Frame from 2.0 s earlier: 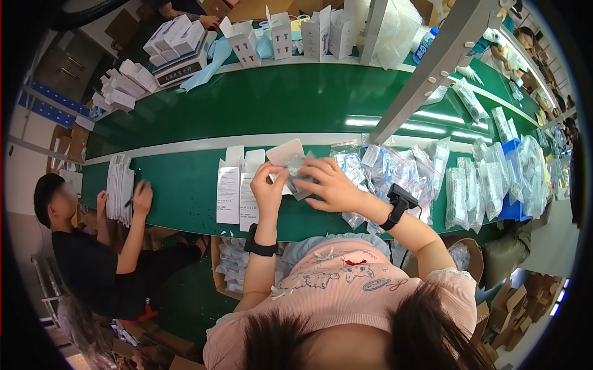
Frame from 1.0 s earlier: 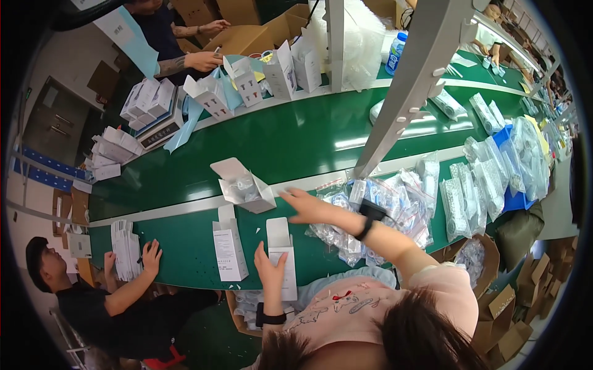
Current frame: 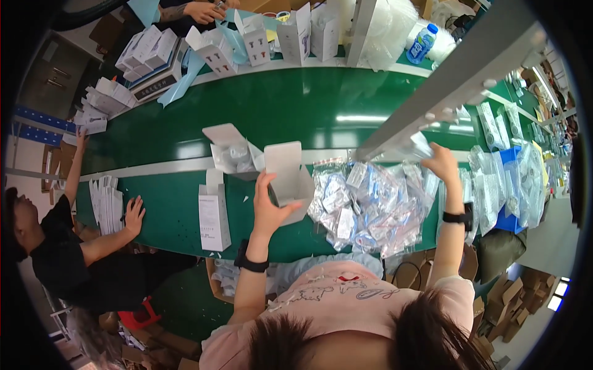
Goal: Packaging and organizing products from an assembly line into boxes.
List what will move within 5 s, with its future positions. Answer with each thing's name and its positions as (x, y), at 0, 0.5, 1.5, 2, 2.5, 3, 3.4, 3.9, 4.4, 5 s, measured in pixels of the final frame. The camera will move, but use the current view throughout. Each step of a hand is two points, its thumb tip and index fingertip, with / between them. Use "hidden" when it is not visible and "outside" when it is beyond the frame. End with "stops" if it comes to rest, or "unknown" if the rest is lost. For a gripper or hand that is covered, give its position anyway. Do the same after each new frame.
white product box: (290, 185) (294, 189) (274, 212) (272, 224) (273, 219) (268, 217) (268, 215) (280, 205) (274, 146) (270, 145)
white product box: (214, 215) (214, 215) (214, 215) (214, 215) (214, 215) (214, 215) (214, 215) (214, 215) (223, 209) (258, 234)
bubble-wrapped product: (410, 148) (307, 221) (277, 222) (273, 236) (275, 228) hidden hidden hidden hidden hidden
bubble-wrapped product: hidden hidden hidden (419, 217) (419, 217) (419, 217) (419, 217) (419, 217) (419, 217) (362, 81)
clear accessory bag: hidden hidden hidden (331, 199) (301, 234) (270, 238) (269, 234) (279, 214) (273, 148) (271, 149)
left hand: (298, 205)/(272, 177) (306, 204)/(276, 188) (293, 220)/(255, 210) (283, 224)/(269, 214) (264, 211)/(257, 211) (263, 208)/(258, 209) (263, 206)/(257, 208) (260, 207)/(241, 194) (238, 231)/(208, 213) (260, 227)/(238, 212)
right hand: (423, 161)/(429, 148) (350, 203)/(336, 184) (288, 198)/(273, 180) (337, 196)/(332, 188) (316, 203)/(316, 194) (287, 240)/(287, 225) (283, 243)/(279, 230) (293, 217)/(297, 172) (293, 172)/(297, 135) (365, 88)/(369, 70)

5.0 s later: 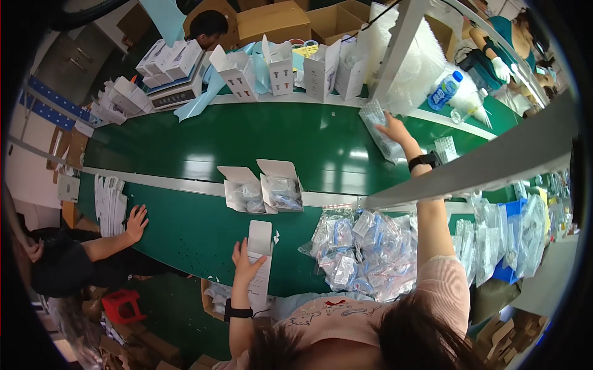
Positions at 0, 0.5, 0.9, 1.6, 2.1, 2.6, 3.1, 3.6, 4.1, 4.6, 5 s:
white product box: (258, 264) (284, 260) (299, 236) (297, 255) (292, 260) (287, 258) (288, 257) (287, 254) (220, 227) (203, 194) (203, 194)
bubble-wrapped product: (381, 130) (443, 205) (360, 277) outside outside hidden hidden hidden hidden hidden hidden
clear accessory bag: hidden hidden hidden (344, 219) (338, 235) (291, 273) (289, 272) (285, 267) (217, 230) (195, 188) (195, 188)
bubble-wrapped product: hidden hidden (443, 260) (443, 260) (443, 260) (443, 260) (443, 260) (443, 260) (443, 260) (443, 260) (410, 175)
left hand: (262, 258)/(241, 240) (289, 279)/(274, 247) (314, 259)/(287, 243) (305, 275)/(279, 258) (288, 268)/(280, 264) (281, 263)/(277, 259) (282, 263)/(278, 259) (281, 262)/(276, 259) (204, 226)/(198, 226) (190, 202)/(176, 201) (349, 181)/(346, 161)
right hand: (381, 130)/(386, 111) (432, 179)/(444, 154) (369, 242)/(412, 215) (340, 225)/(340, 209) (348, 244)/(357, 233) (302, 290)/(296, 284) (295, 294)/(294, 285) (290, 289)/(292, 277) (340, 279)/(337, 273) (400, 233)/(406, 222) (382, 185)/(394, 165)

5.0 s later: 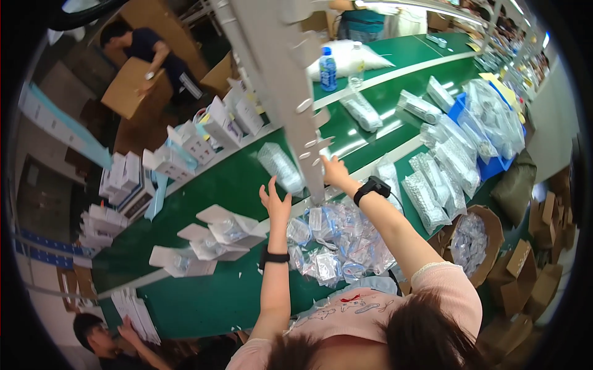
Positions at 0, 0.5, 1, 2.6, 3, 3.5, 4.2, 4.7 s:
bubble-wrapped product: (281, 168) (274, 168) (294, 204) hidden hidden hidden hidden hidden
bubble-wrapped product: (323, 157) (414, 170) (404, 200) hidden hidden hidden hidden hidden
bubble-wrapped product: (361, 111) (361, 111) (361, 111) (397, 151) (399, 175) (395, 176) (394, 178) (384, 173)
bubble-wrapped product: (419, 106) (419, 106) (413, 110) hidden (432, 176) (423, 179) (461, 237) (466, 283)
left hand: (287, 193)/(274, 180) (289, 177)/(277, 171) (273, 230)/(265, 224) (414, 184)/(409, 171) (428, 228)/(432, 209) (395, 185)/(383, 172) (404, 181)/(371, 165) (397, 172)/(373, 152)
right hand: (322, 179)/(323, 157) (408, 198)/(413, 177) (414, 135)/(414, 115) (429, 155)/(424, 151) (415, 180)/(422, 164) (413, 172)/(418, 170) (463, 241)/(455, 229) (460, 288)/(453, 272)

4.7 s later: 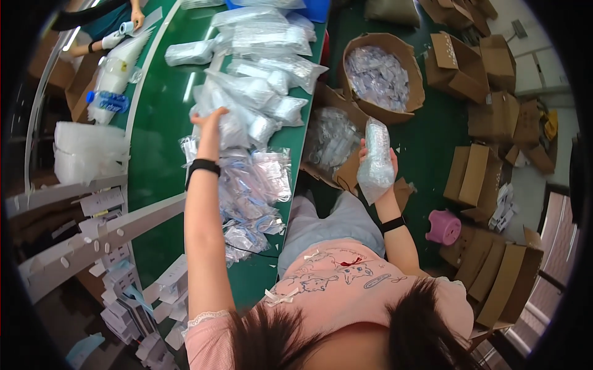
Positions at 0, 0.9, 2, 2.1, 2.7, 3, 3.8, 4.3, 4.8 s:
bubble-wrapped product: (222, 116) (278, 151) hidden hidden hidden hidden hidden hidden hidden
bubble-wrapped product: (376, 162) (354, 170) hidden hidden hidden hidden hidden hidden hidden
bubble-wrapped product: (189, 53) (189, 53) (189, 53) (189, 53) (173, 105) (175, 114) (182, 116) (348, 148) (329, 139)
bubble-wrapped product: outside outside outside outside outside (178, 45) (284, 73) (367, 135) (344, 132)
left hand: (224, 107)/(195, 112) (280, 165)/(262, 141) (263, 128)/(247, 115) (202, 112)/(183, 106) (196, 98)/(170, 100) (197, 108)/(176, 107) (178, 111)/(168, 113) (344, 165)/(342, 154) (346, 157)/(335, 150)
right hand: (390, 148)/(368, 138) (356, 156)/(351, 157) (352, 176)/(351, 172) (346, 169)/(344, 165) (249, 66)/(238, 61) (197, 49)/(186, 37) (327, 67)/(295, 68) (375, 137)/(368, 142) (349, 148)/(350, 140)

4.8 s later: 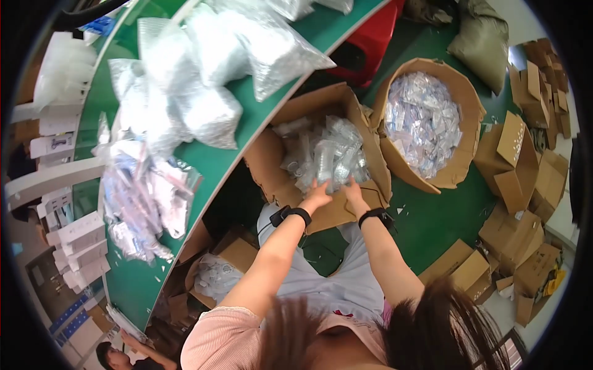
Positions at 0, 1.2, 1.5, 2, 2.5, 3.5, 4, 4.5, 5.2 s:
bubble-wrapped product: (169, 55) (198, 49) (211, 68) (260, 121) (237, 119) (240, 187) (353, 195) (343, 175) hidden
bubble-wrapped product: (130, 92) (164, 85) (172, 88) (179, 80) (152, 84) (167, 118) (339, 172) (323, 182) hidden
left hand: (329, 196)/(323, 181) (186, 92)/(157, 95) (173, 86)/(157, 95) (188, 76)/(194, 81) (144, 81)/(147, 83) (166, 114)/(187, 97) (345, 168)/(334, 162) (344, 205)/(338, 195) (101, 190)/(91, 187)
right hand: (342, 186)/(349, 177) (198, 73)/(212, 49) (224, 91)/(223, 71) (252, 115)/(263, 101) (229, 101)/(235, 99) (234, 169)/(224, 148) (357, 186)/(348, 184) (350, 186)/(351, 183) (303, 192)/(303, 190)

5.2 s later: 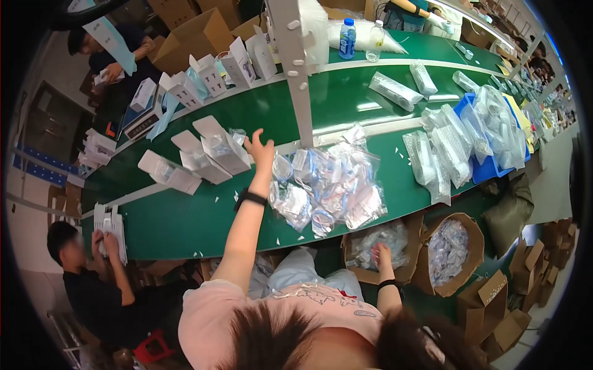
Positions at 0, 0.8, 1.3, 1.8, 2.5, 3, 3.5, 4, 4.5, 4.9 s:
white product box: (202, 159) (202, 159) (202, 159) (204, 150) (189, 113) (189, 113) (189, 113) hidden hidden hidden
white product box: (223, 148) (223, 148) (223, 148) (227, 139) (207, 106) (207, 106) (207, 106) hidden hidden hidden
white product box: (171, 173) (171, 173) (171, 173) (180, 148) (171, 118) (171, 118) (171, 118) hidden hidden hidden
clear accessory bag: hidden hidden (171, 173) (189, 155) hidden hidden hidden hidden hidden hidden
clear accessory bag: (239, 139) (312, 161) hidden hidden hidden hidden hidden hidden hidden hidden
bubble-wrapped product: (396, 91) (396, 91) (396, 91) (396, 91) (396, 91) (396, 91) (396, 91) (377, 124) (405, 152) (405, 152)
bubble-wrapped product: (423, 79) (423, 79) (423, 79) (423, 79) (423, 79) (423, 79) (423, 79) (423, 79) (359, 85) (377, 142)
left hand: (270, 143)/(261, 131) (318, 165)/(300, 149) (183, 195)/(161, 198) (195, 170)/(187, 164) (195, 158)/(183, 153) (287, 192)/(274, 175) (289, 192)/(281, 175) (302, 199)/(297, 185) (303, 199)/(298, 189) (300, 201)/(296, 193)
right hand: (380, 248)/(378, 247) (417, 206)/(415, 201) (251, 167)/(250, 136) (235, 160)/(241, 134) (234, 152)/(237, 131) (325, 219)/(322, 192) (348, 136)/(352, 112) (378, 141)/(386, 124) (361, 103)/(367, 92) (403, 116)/(401, 98)

